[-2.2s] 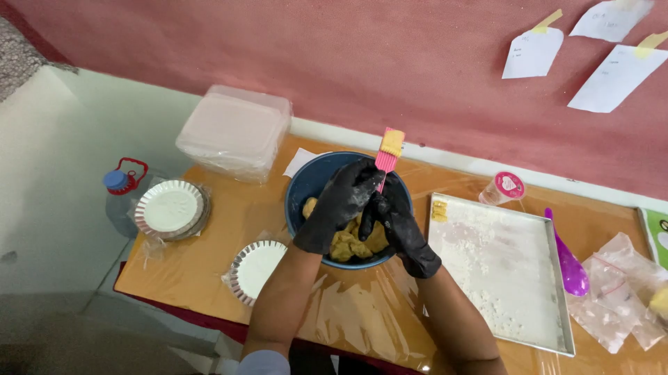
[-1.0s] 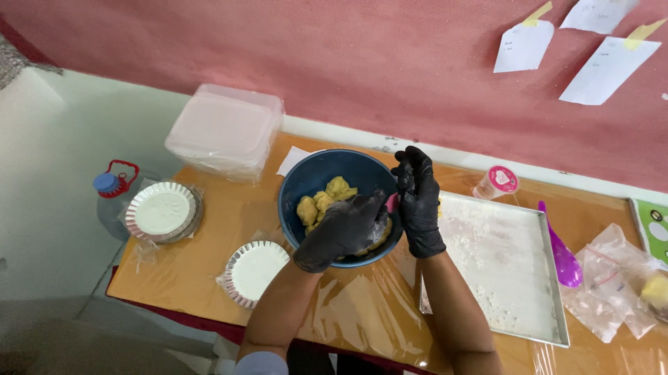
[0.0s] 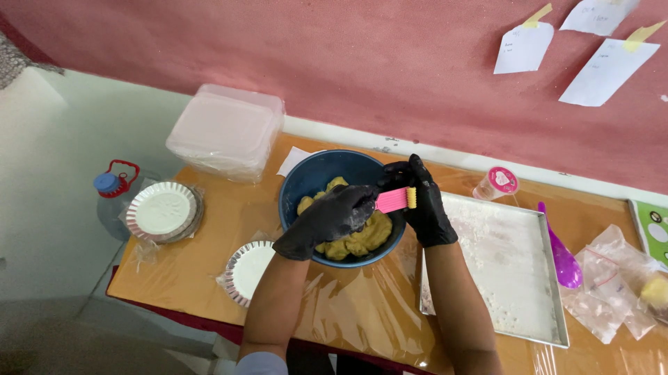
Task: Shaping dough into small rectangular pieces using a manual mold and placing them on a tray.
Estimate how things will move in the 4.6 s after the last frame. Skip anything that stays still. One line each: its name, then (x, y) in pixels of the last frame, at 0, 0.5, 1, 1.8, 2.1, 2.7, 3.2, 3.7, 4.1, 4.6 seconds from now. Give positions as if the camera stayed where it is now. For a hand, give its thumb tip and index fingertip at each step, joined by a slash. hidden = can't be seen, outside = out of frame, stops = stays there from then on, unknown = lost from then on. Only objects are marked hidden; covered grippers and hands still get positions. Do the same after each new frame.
pink ridged mold: (392, 200) (373, 175) (372, 172) (374, 170) (369, 164) (368, 164) (368, 163) (365, 160) (352, 168) (334, 142)
small yellow dough piece: (411, 197) (390, 165) (388, 160) (400, 163) (462, 161) (437, 219) stops
left hand: (372, 201)/(375, 193) (364, 194)/(364, 182) (362, 185)/(361, 178) (356, 184)/(355, 173) (353, 179)/(353, 166) (351, 178)/(351, 165) (355, 180)/(357, 167) (354, 178)/(352, 162) (337, 178)/(333, 166) (319, 163)/(316, 154)
right hand: (413, 159)/(384, 169) (386, 173)/(398, 153) (385, 174)/(396, 158) (409, 161)/(402, 157) (468, 166)/(463, 157) (436, 222)/(439, 216) (436, 223)/(436, 220) (461, 208)/(460, 198) (391, 211)/(390, 192) (344, 218)/(343, 201)

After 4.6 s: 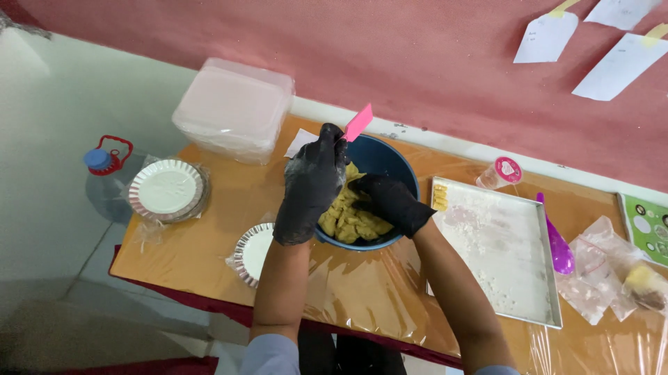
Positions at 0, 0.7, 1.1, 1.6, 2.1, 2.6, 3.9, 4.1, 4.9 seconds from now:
pink ridged mold: (358, 123) (360, 120) (383, 140) (375, 133) (382, 139) (371, 132) (391, 154) (399, 163) (405, 169)
small yellow dough piece: hidden (377, 174) (390, 165) (393, 161) (394, 164) (393, 162) (415, 169) (409, 174) (406, 174)
left hand: (342, 143)/(338, 135) (354, 160)/(354, 138) (397, 175)/(381, 149) (396, 168)/(389, 151) (407, 172)/(397, 156) (387, 169)/(367, 166) (372, 192)/(383, 189) (379, 190)/(384, 205) (391, 189)/(385, 190)
right hand: (355, 201)/(354, 184) (376, 177)/(380, 163) (392, 170)/(395, 150) (390, 179)/(403, 149) (399, 175)/(409, 155) (399, 172)/(409, 156) (411, 173)/(427, 157) (406, 177)/(418, 163) (403, 173)/(411, 160)

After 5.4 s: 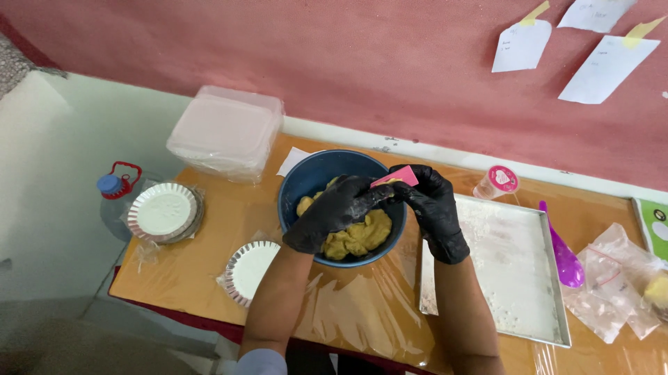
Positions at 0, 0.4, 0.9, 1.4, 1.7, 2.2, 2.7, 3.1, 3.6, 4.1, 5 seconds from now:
pink ridged mold: (395, 178) (394, 174) (403, 175) (413, 181) (412, 178) (412, 177) (409, 184) (408, 182) (409, 182) (404, 181) (404, 177)
small yellow dough piece: (394, 181) (392, 178) (401, 181) (403, 183) (405, 184) (406, 182) (405, 189) (397, 187) (399, 187) stops
left hand: (389, 186)/(380, 201) (386, 183)/(382, 193) (392, 186)/(389, 180) (398, 201)/(396, 179) (398, 199)/(399, 182) (394, 206)/(396, 185) (402, 192)/(399, 199) (403, 200)/(396, 195) (403, 197)/(394, 199) (400, 191)/(393, 208) (404, 194)/(404, 187)
right hand: (389, 181)/(397, 172) (391, 180)/(398, 171) (394, 179)/(400, 171) (403, 177)/(407, 184) (412, 178)/(410, 176) (396, 187)/(406, 177) (416, 188)/(409, 183) (410, 179)/(410, 181) (410, 177)/(406, 177) (419, 172)/(409, 182) (421, 168)/(411, 182)

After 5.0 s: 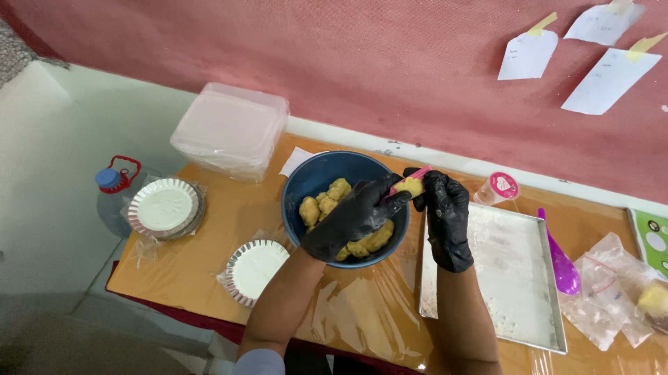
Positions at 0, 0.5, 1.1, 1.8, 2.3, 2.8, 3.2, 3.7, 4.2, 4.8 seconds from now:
left hand: (411, 196)/(411, 190) (413, 190)/(413, 190) (404, 191)/(403, 177) (397, 198)/(400, 177) (408, 200)/(408, 179) (414, 199)/(413, 190) (411, 199)/(410, 188) (408, 194)/(411, 183) (409, 196)/(411, 179) (403, 203)/(403, 182)
right hand: (428, 171)/(418, 185) (429, 173)/(419, 178) (415, 177)/(415, 171) (418, 177)/(418, 170) (417, 178)/(417, 169) (417, 177)/(416, 169) (415, 176)/(415, 170) (420, 177)/(417, 169) (412, 179)/(417, 182) (407, 178)/(415, 179)

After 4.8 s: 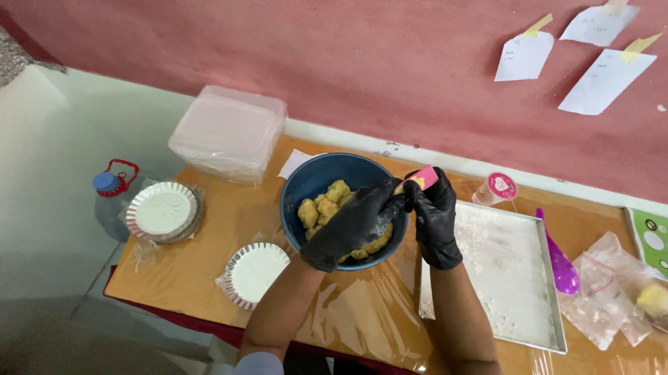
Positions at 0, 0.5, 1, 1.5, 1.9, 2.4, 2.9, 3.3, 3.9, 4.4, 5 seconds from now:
pink ridged mold: (419, 180) (417, 178) (415, 179) (412, 179) (414, 180) (411, 179) (410, 178) (408, 179) (404, 181) (413, 181) (412, 181)
left hand: (401, 204)/(401, 183) (400, 200)/(401, 181) (402, 199)/(400, 181) (397, 198)/(396, 180) (400, 199)/(399, 189) (402, 189)/(399, 198) (395, 187)/(392, 201) (395, 190)/(392, 198) (401, 194)/(398, 193) (390, 190)/(391, 192) (401, 195)/(399, 178)
right hand: (405, 179)/(413, 180) (406, 179)/(414, 175) (409, 176)/(409, 179) (418, 173)/(410, 176) (413, 172)/(411, 180) (402, 181)/(408, 161) (410, 177)/(408, 164) (415, 176)/(406, 164) (410, 177)/(405, 165) (405, 182)/(407, 162) (415, 175)/(411, 174)

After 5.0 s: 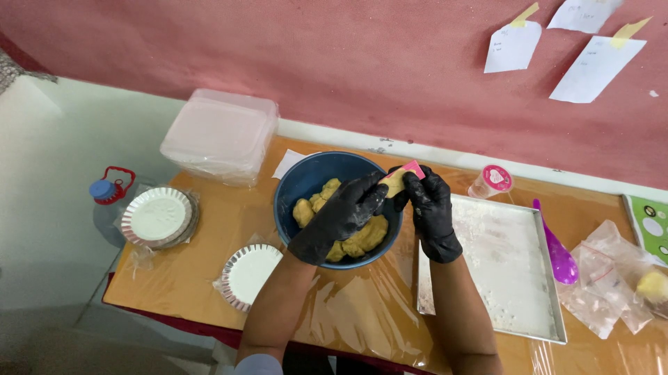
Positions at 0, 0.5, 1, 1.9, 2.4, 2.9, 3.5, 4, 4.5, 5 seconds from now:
pink ridged mold: (403, 177) (404, 180) (401, 178) (397, 179) (399, 180) (396, 179) (401, 177) (380, 159) (386, 161) (362, 168)
small yellow dough piece: (396, 182) (395, 185) (395, 183) (397, 184) (394, 186) (395, 184) (399, 180) (382, 155) (386, 157) (362, 164)
left hand: (392, 192)/(390, 174) (383, 193)/(382, 183) (384, 192)/(383, 181) (386, 195)/(383, 183) (388, 192)/(384, 175) (383, 197)/(386, 184) (397, 197)/(393, 173) (374, 183)/(371, 157) (390, 167)/(384, 154) (388, 175)/(383, 163)
right hand: (405, 172)/(401, 170) (403, 170)/(401, 178) (404, 173)/(398, 168) (411, 167)/(397, 176) (399, 169)/(396, 171) (412, 167)/(396, 173) (402, 171)/(400, 161) (411, 171)/(405, 158) (371, 195)/(369, 188) (375, 203)/(374, 195)

